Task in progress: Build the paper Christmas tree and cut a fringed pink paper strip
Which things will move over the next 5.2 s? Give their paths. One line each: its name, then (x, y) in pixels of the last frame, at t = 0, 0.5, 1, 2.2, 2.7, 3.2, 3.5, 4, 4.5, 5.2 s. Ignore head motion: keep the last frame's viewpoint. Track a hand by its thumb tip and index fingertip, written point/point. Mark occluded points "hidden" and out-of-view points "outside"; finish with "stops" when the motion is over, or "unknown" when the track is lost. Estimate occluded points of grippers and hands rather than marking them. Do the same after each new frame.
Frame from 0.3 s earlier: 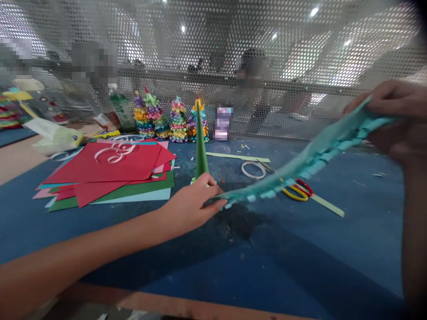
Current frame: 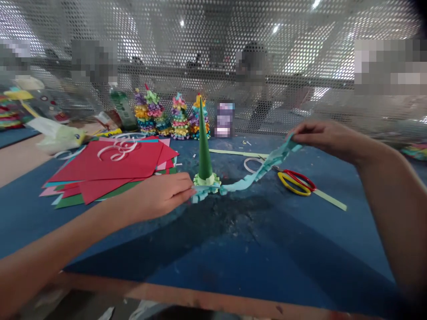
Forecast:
green paper cone tree: (204, 153) (204, 153) (204, 153) (204, 153) (204, 153) (204, 147) (206, 144) (204, 144) (200, 145) (201, 148)
light blue fringed paper strip: (252, 179) (243, 224) (219, 209) (207, 179) (208, 180) (208, 174) (206, 172) (202, 168) (202, 170) (206, 175)
left hand: (195, 192)/(187, 201) (191, 222)/(186, 227) (191, 204)/(192, 186) (194, 176)/(190, 172) (198, 173)/(199, 170) unknown
right hand: (294, 139)/(294, 138) (288, 192)/(292, 188) (231, 207)/(231, 211) (216, 177)/(215, 174) (220, 176)/(208, 175) (217, 174)/(216, 175) (214, 173)/(218, 173) (207, 169)/(208, 171) (209, 168)/(215, 169) (209, 167)/(218, 171)

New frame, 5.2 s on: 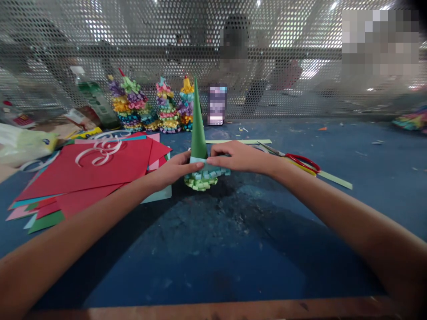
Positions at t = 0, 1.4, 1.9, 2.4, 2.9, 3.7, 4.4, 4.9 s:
left hand: (203, 166)/(208, 157) (201, 161)/(201, 158) (201, 171)/(206, 157) (197, 170)/(203, 156) (194, 167)/(201, 156) (199, 167)/(202, 157) (205, 159)/(203, 152) (204, 162)/(200, 151)
right hand: (209, 162)/(219, 164) (214, 158)/(215, 161) (215, 166)/(214, 168) (211, 170)/(217, 169) (210, 167)/(215, 166) (211, 166)/(218, 165) (205, 167)/(212, 169) (214, 165)/(214, 164)

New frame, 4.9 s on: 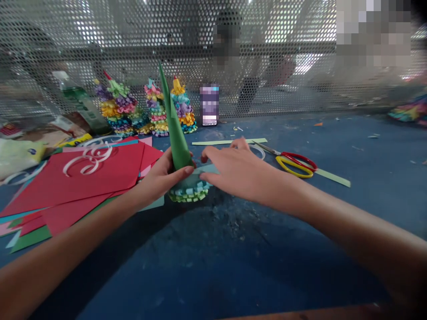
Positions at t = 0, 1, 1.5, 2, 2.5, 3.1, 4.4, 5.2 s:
green paper cone tree: (179, 145) (186, 149) (185, 149) (188, 148) (187, 148) (183, 147) (181, 161) (191, 157)
light blue fringed paper strip: (197, 178) (195, 179) (192, 179) (193, 181) (192, 183) (196, 181) (186, 194) (210, 169)
left hand: (194, 168)/(190, 156) (194, 174)/(189, 160) (194, 173)/(190, 160) (194, 175)/(192, 163) (197, 176)/(194, 159) (195, 175)/(192, 159) (194, 183)/(192, 170) (203, 175)/(195, 159)
right hand: (204, 171)/(206, 169) (198, 172)/(198, 175) (201, 174)/(198, 174) (208, 174)/(203, 175) (211, 175)/(206, 178) (199, 176)/(202, 175) (219, 173)/(219, 177) (199, 167)/(209, 175)

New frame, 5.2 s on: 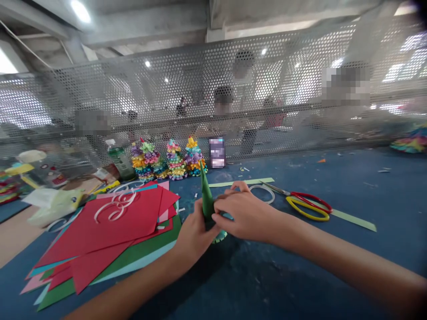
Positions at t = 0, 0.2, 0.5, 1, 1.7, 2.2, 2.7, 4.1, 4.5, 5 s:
green paper cone tree: (207, 204) (207, 204) (205, 204) (207, 204) (205, 204) (206, 195) stops
light blue fringed paper strip: (225, 218) (235, 209) (232, 200) (225, 209) (217, 223) (231, 216) (233, 258) (218, 230) (215, 226) (214, 232)
left hand: (218, 221)/(210, 205) (218, 219)/(212, 207) (218, 224)/(217, 198) (217, 221)/(212, 207) (213, 223)/(213, 208) (185, 202)/(192, 193) (215, 233)/(210, 241) (202, 229)/(198, 229) (201, 226)/(197, 224) (202, 229)/(201, 225)
right hand: (216, 215)/(225, 223) (225, 207)/(236, 217) (238, 193)/(235, 199) (230, 205)/(227, 210) (225, 217)/(224, 221) (237, 208)/(218, 211) (237, 237)/(197, 237) (226, 229)/(215, 224) (231, 217)/(223, 213) (227, 217)/(214, 217)

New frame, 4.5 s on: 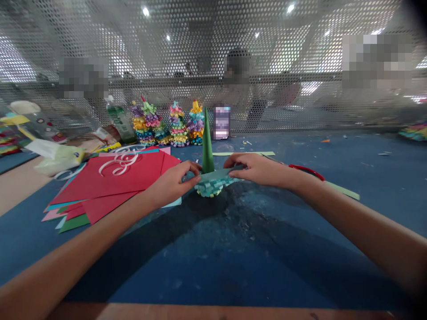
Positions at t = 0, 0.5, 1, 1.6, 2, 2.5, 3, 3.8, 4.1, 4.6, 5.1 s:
green paper cone tree: (207, 156) (207, 156) (209, 165) (207, 170) (210, 171) (209, 168) (205, 172) (204, 166) (196, 167) (191, 171) (194, 174)
light blue fringed paper strip: (215, 180) (214, 185) (214, 192) (213, 199) (211, 202) (207, 199) (202, 205) (202, 195) (208, 194) (212, 200) (214, 199)
left hand: (202, 178)/(198, 178) (203, 181)/(202, 179) (203, 184)/(203, 182) (201, 184)/(204, 183) (206, 183)/(202, 184) (207, 181)/(206, 181) (208, 179)/(210, 183) (205, 184)/(202, 175) (205, 184)/(204, 171) (202, 193)/(208, 185) (201, 187)/(209, 172)
right hand: (230, 174)/(224, 171) (227, 174)/(215, 174) (226, 180)/(213, 180) (223, 186)/(216, 189) (221, 192)/(216, 193) (216, 190)/(219, 191) (212, 195)/(217, 195) (215, 187)/(217, 187) (220, 178)/(215, 169) (217, 183)/(219, 182) (216, 188)/(218, 189)

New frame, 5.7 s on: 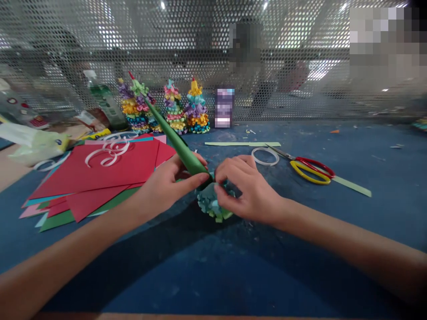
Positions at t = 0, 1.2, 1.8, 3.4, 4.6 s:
light blue fringed paper strip: (210, 199) (215, 191) (226, 192) (209, 165) (212, 168)
left hand: (209, 175)/(205, 167) (204, 171)/(203, 164) (204, 176)/(209, 167) (183, 164)/(196, 151) (190, 172)/(193, 171)
right hand: (222, 186)/(223, 190) (212, 177)/(215, 175) (222, 159)/(219, 160) (215, 206)/(234, 208) unknown

